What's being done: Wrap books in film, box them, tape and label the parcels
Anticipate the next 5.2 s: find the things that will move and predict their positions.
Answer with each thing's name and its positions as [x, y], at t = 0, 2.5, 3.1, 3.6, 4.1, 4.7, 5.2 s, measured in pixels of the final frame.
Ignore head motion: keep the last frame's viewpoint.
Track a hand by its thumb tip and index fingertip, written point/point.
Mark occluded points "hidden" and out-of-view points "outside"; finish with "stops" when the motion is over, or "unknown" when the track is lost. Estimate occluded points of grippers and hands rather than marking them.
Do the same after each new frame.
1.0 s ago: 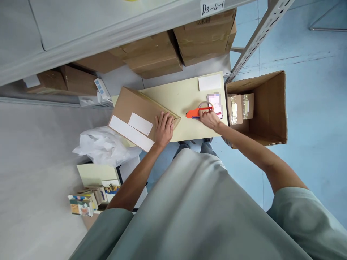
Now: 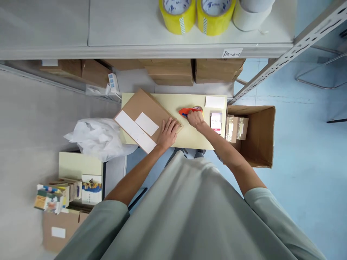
flat cardboard box with white labels: [145, 121] [151, 118] [153, 116] [153, 114] [166, 122] [164, 119] [164, 119]
left hand: [176, 133]/[180, 124] [122, 111]/[132, 113] [137, 115]/[138, 116] [132, 119]/[133, 118] [145, 138]/[144, 135] [199, 103]/[201, 92] [203, 107]/[206, 102]

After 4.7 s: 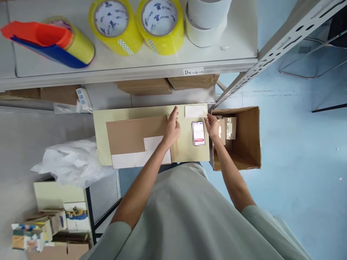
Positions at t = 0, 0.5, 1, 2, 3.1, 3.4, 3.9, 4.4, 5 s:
white adhesive label: [196, 111] [194, 111] [194, 112] [198, 110] [223, 124] [202, 138] [137, 155] [58, 172] [25, 180]
left hand: [177, 120]/[177, 107] [185, 118]/[187, 112] [186, 117]/[188, 113] [198, 108]/[201, 107] [203, 118]/[203, 113] [178, 149]/[183, 149] [121, 179]/[125, 176] [38, 199]/[50, 196] outside/[11, 208]
right hand: [205, 116]/[205, 113] [204, 113]/[202, 112] [204, 114]/[202, 112] [204, 112]/[204, 111] [233, 129]/[227, 133] [217, 140]/[216, 145] [155, 155]/[164, 158] [70, 172]/[95, 172] [37, 176]/[70, 175]

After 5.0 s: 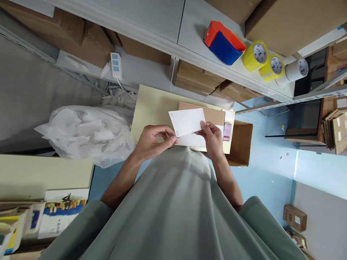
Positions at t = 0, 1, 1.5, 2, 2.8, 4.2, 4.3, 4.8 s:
white adhesive label: [188, 121] [171, 139] [178, 124] [193, 128] [218, 127] [208, 140] [207, 138] [202, 127]
translucent label backing paper: hidden [164, 139] [153, 122] hidden hidden hidden hidden hidden
left hand: [178, 137]/[176, 140] [164, 141]/[165, 143] [137, 126]/[138, 127] unknown
right hand: [202, 121]/[200, 129] [173, 138]/[171, 142] [190, 130]/[191, 134] [198, 129]/[199, 134] [220, 137]/[218, 138] [218, 141]/[216, 145] [218, 139]/[215, 143] [212, 126]/[211, 131]

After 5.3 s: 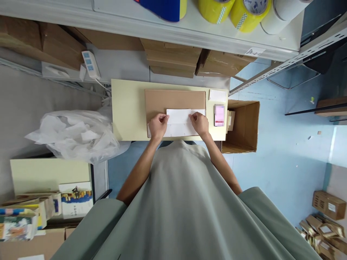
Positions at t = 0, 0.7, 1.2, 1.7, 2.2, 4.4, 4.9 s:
flat cardboard box with white labels: [176, 113] [176, 113] [176, 113] [176, 113] [176, 113] [181, 125] [181, 134]
left hand: [167, 115]/[167, 117] [169, 115]/[169, 117] [170, 115]/[170, 117] [169, 117]/[170, 118] [169, 123]/[166, 118] [152, 142]/[151, 129] [164, 149]/[160, 145]
right hand: [190, 115]/[191, 119] [192, 115]/[193, 119] [175, 130]/[176, 116] [171, 130]/[169, 116] [171, 131]/[169, 117] [214, 141]/[213, 127] [218, 152]/[214, 150]

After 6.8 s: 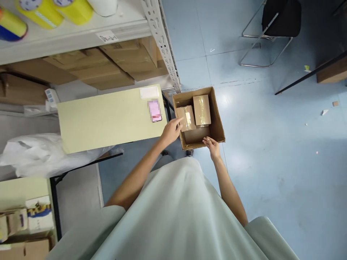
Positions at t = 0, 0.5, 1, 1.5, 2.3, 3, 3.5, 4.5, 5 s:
white book with blue and yellow cover art: [40, 213] [40, 213] [40, 213] [40, 213] [40, 219] [18, 229] outside [11, 116] [22, 110]
left hand: [181, 125]/[185, 118] [122, 166]/[125, 156] [28, 239]/[27, 229] outside [39, 217]/[31, 217] [6, 236]/[7, 226] outside outside outside
right hand: [206, 137]/[205, 137] [163, 143]/[167, 139] [22, 207]/[42, 192] outside outside outside/[0, 206] outside outside/[33, 114] outside/[12, 115]

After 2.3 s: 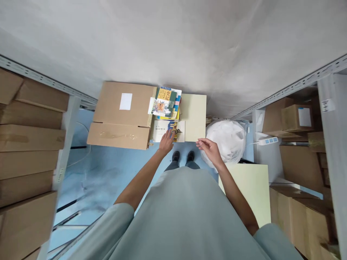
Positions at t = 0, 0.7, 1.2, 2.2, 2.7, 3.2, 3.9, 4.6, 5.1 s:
white book with blue and yellow cover art: [169, 131] [170, 136] [216, 170] [291, 237] [297, 255] outside [284, 244] outside [297, 250]
left hand: [174, 143]/[174, 132] [171, 143]/[179, 143] [203, 169]/[208, 161] [298, 258]/[285, 236] outside/[296, 237] outside/[295, 253] [295, 254]/[287, 226] outside/[303, 256] [303, 257]/[301, 237]
right hand: [199, 141]/[197, 141] [200, 140]/[199, 147] [223, 197]/[221, 189] outside/[291, 259] outside outside outside outside outside

